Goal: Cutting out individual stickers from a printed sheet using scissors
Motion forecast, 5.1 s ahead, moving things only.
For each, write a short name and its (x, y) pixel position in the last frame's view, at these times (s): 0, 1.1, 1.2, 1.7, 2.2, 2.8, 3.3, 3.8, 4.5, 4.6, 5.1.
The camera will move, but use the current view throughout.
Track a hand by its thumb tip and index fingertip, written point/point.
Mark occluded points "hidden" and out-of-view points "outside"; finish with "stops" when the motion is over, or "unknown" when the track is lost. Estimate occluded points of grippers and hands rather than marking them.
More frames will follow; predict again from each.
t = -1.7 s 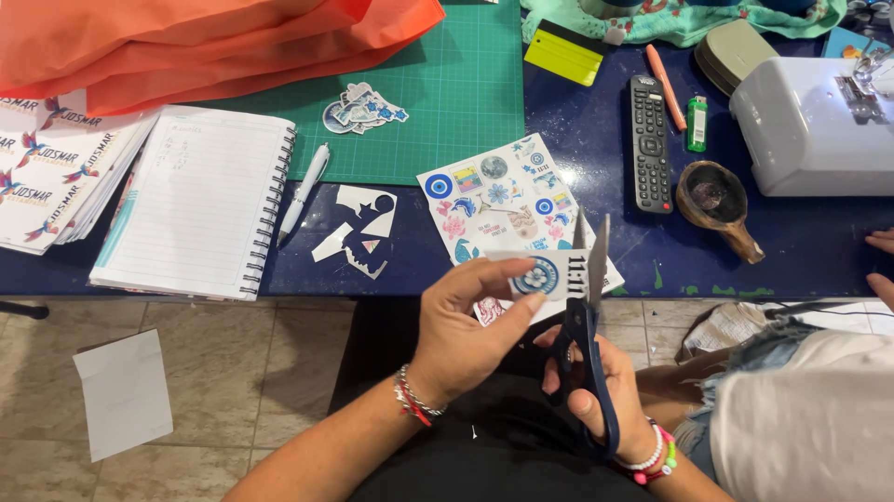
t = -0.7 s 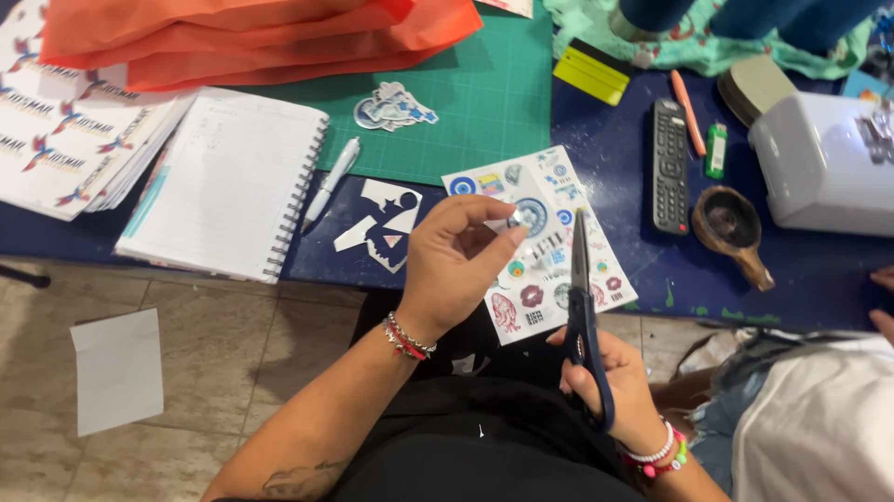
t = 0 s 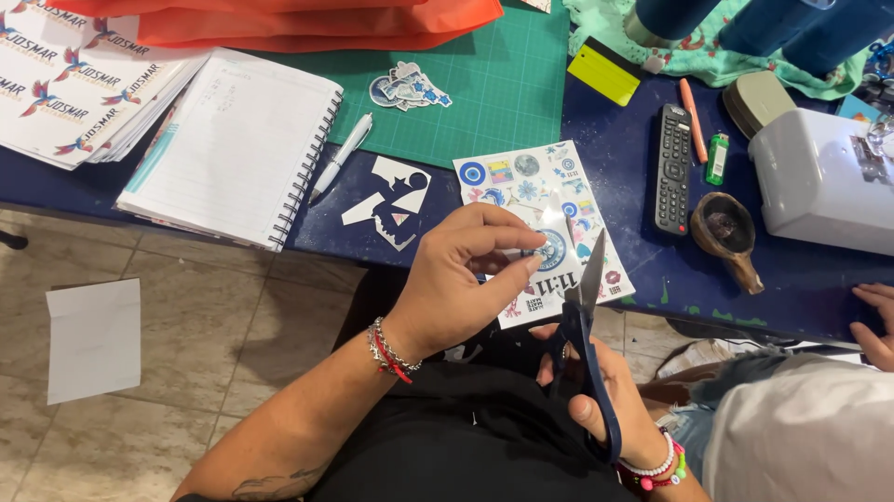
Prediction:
navy-handled scissors: (578, 332) (577, 349) (577, 352) (569, 358) (579, 348) (576, 345) (581, 369) (581, 376) (584, 381) stops
round blue flower sticker: (546, 250) (549, 257) (550, 256) (566, 257) (566, 248) (565, 241) (571, 269) (570, 273) (571, 283) stops
11:11 sticker: (555, 283) (547, 292) (548, 293) (540, 292) (564, 286) (552, 278) (535, 295) (533, 299) (533, 304) stops
left hand: (535, 261)/(545, 245) (534, 268)/(548, 249) (536, 266)/(546, 232) (544, 261)/(544, 254) (545, 278)/(544, 250) (549, 283)/(545, 234) (531, 295)/(567, 249) (531, 298)/(569, 254) (533, 304)/(574, 264) stops
right hand: (579, 400)/(537, 334) (579, 416)/(545, 370) (581, 420)/(549, 381) (575, 426)/(541, 375) (576, 413)/(543, 361) (569, 411)/(537, 362) (597, 432)/(551, 390) (608, 442)/(551, 402) (617, 457)/(556, 413) (615, 453)/(558, 415) (600, 454)/(564, 418)

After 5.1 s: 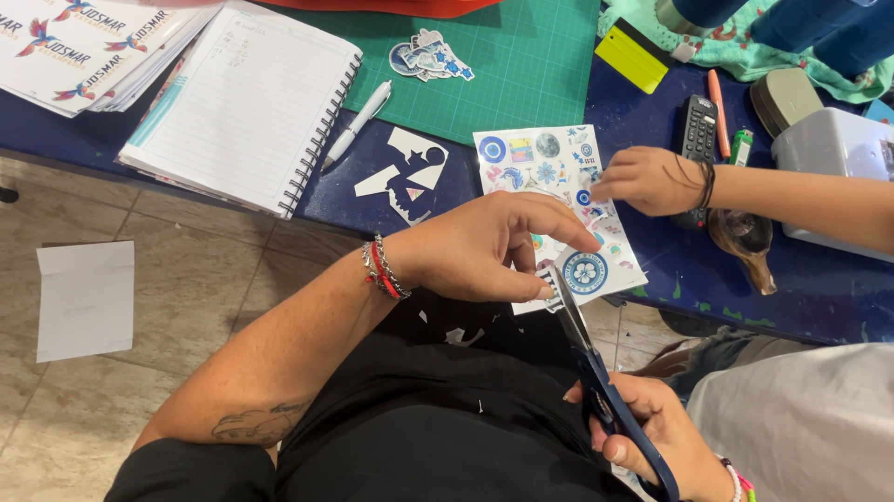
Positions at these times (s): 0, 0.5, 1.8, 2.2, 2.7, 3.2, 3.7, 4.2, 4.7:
navy-handled scissors: (594, 372) (592, 370) (626, 304) (658, 309) (577, 341) (575, 341) (572, 341) stops
round blue flower sticker: (584, 272) (587, 277) (511, 207) stops
11:11 sticker: (550, 291) (553, 294) (556, 311) (574, 316) (560, 289) (554, 291) (550, 293) (547, 292) (539, 292)
left hand: (545, 287)/(596, 254) (550, 291)/(603, 260) (552, 305)/(567, 292) (574, 328)/(564, 315) (556, 293)/(554, 296) (546, 295)/(546, 297) (540, 297)/(543, 304) (538, 297)/(543, 303) (530, 295)/(538, 299)
right hand: (608, 444)/(569, 406) (602, 436)/(566, 399) (557, 347)/(586, 310) (569, 335)/(599, 303) (590, 417)/(538, 355) (584, 419)/(543, 370) (582, 420)/(550, 390) (579, 417)/(543, 378) (573, 411)/(539, 352)

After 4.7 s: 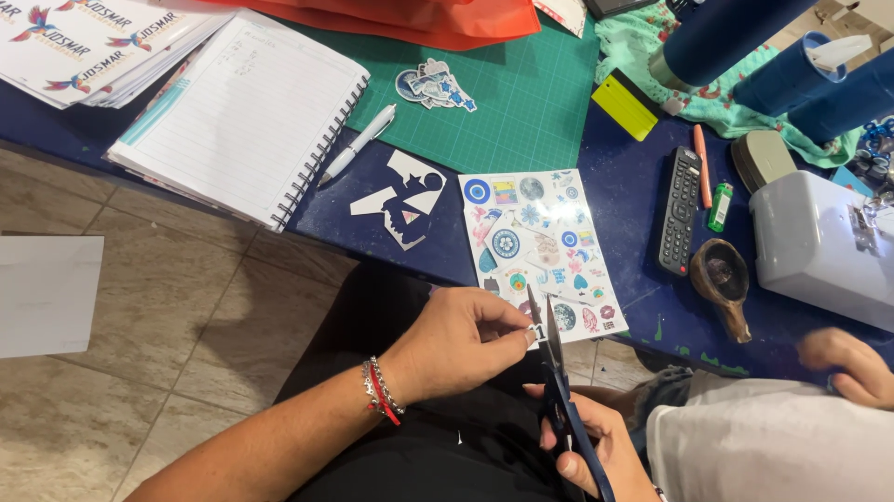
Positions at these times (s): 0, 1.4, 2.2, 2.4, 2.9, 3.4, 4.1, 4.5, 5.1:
navy-handled scissors: (557, 386) (558, 379) (575, 348) (589, 350) (586, 358) (598, 363) (596, 372) (592, 370) (589, 372)
round blue flower sticker: (506, 243) (506, 243) (506, 243) (506, 243) (507, 243) (581, 304) (586, 308) (582, 307) (574, 309)
11:11 sticker: (535, 333) (540, 324) (485, 137) (475, 103) (474, 114) stops
left hand: (525, 336)/(532, 340) (532, 323)/(530, 327) (475, 122)/(482, 121) (481, 83)/(477, 86) (509, 256)/(514, 226) (574, 300)/(567, 287) (580, 315)/(570, 306) (576, 316)/(566, 307) (567, 316)/(557, 312)
right hand: (561, 458)/(526, 392) (555, 448)/(526, 394) (556, 412)/(544, 368) (574, 405)/(558, 366) (572, 410)/(553, 363) (593, 435)/(548, 356) (588, 436)/(546, 369) (582, 435)/(543, 375) (581, 443)/(545, 386)

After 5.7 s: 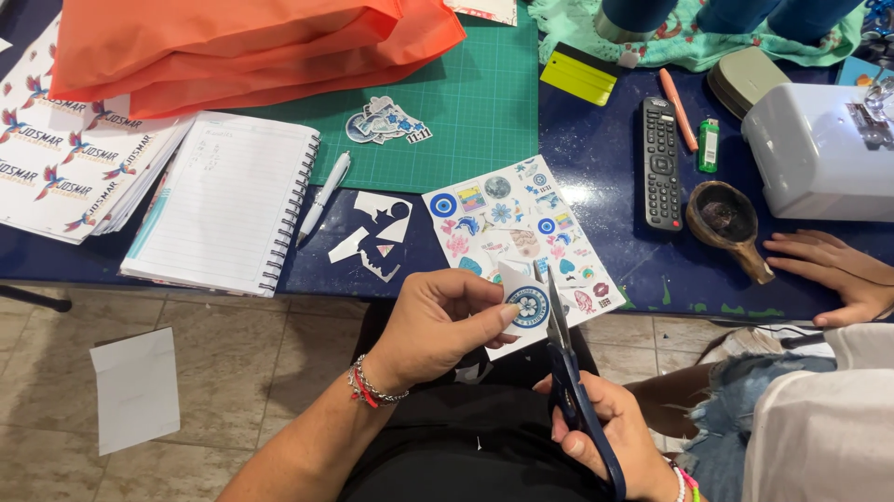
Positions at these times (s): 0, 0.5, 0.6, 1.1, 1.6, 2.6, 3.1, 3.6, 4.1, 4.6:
navy-handled scissors: (566, 367) (566, 375) (566, 376) (567, 376) (558, 371) (560, 392) (565, 400) (561, 381) (551, 370) (537, 362)
round blue flower sticker: (527, 307) (513, 313) (512, 315) (510, 312) (513, 321) (504, 342) (499, 354) (503, 317) (482, 290) (495, 314)
left hand: (514, 315)/(506, 309) (503, 319)/(494, 314) (500, 319)/(493, 315) (494, 316)/(496, 299) (520, 331)/(497, 280) (510, 356)/(498, 292) (502, 368)/(503, 306) (506, 337)/(494, 290) (475, 297)/(443, 250) (497, 317)/(500, 312)
right hand: (567, 439)/(541, 393) (569, 445)/(545, 403) (569, 448)/(545, 405) (571, 450)/(548, 410) (561, 441)/(531, 389) (570, 458)/(542, 411) (580, 474)/(555, 427) (563, 451)/(542, 402) (552, 436)/(532, 395) (536, 430)/(513, 379)

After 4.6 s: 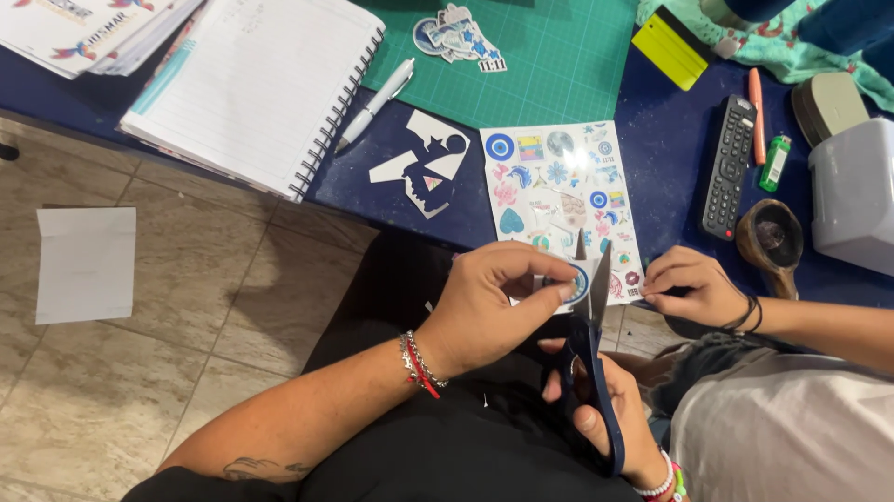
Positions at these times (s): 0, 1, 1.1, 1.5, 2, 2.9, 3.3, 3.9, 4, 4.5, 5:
navy-handled scissors: (584, 342) (589, 357) (591, 358) (595, 367) (599, 381) (601, 392) (599, 361) (580, 342) (574, 340) (577, 334) (576, 331)
round blue flower sticker: (567, 284) (561, 306) (562, 307) (561, 314) (555, 322) (544, 331) (554, 279) (547, 243) (541, 246) (565, 277) (566, 271)
left hand: (568, 288)/(574, 284) (567, 309)/(535, 254) (568, 312)/(538, 256) (566, 319)/(544, 260) (560, 328)/(546, 267) (541, 335)/(551, 275) (557, 283)/(556, 267) (534, 235)/(544, 207) (536, 236)/(551, 214) (567, 274)/(557, 242) (566, 277)/(571, 242)
right hand: (580, 411)/(544, 351) (593, 421)/(555, 359) (597, 423)/(558, 365) (603, 432)/(566, 379) (608, 445)/(574, 390) (618, 462)/(584, 405) (593, 423)/(574, 378) (580, 407)/(544, 358) (574, 405)/(540, 354) (564, 390)/(540, 338) (563, 390)/(538, 334)

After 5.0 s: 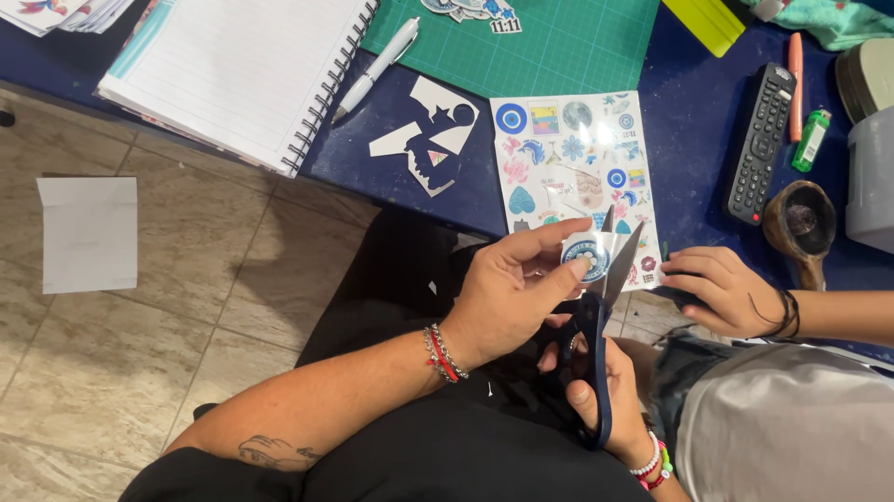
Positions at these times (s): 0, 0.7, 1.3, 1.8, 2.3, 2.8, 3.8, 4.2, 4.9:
navy-handled scissors: (591, 323) (595, 327) (596, 330) (593, 340) (600, 352) (606, 363) (602, 324) stops
round blue flower sticker: (584, 261) (584, 265) (580, 266) (572, 270) (573, 290) (567, 293) (594, 251) (591, 255) (586, 257)
left hand: (583, 267)/(590, 228) (583, 270)/(557, 220) (579, 274)/(554, 211) (570, 277)/(555, 200) (572, 295)/(569, 215) (566, 299)/(574, 222) (593, 262)/(588, 234) (588, 264)/(586, 238) (584, 266)/(588, 241)
right hand: (575, 387)/(549, 323) (584, 390)/(554, 329) (585, 395)/(555, 343) (585, 402)/(557, 354) (603, 423)/(571, 376) (611, 434)/(581, 384) (586, 389)/(564, 341) (589, 388)/(563, 337) (593, 396)/(565, 349)

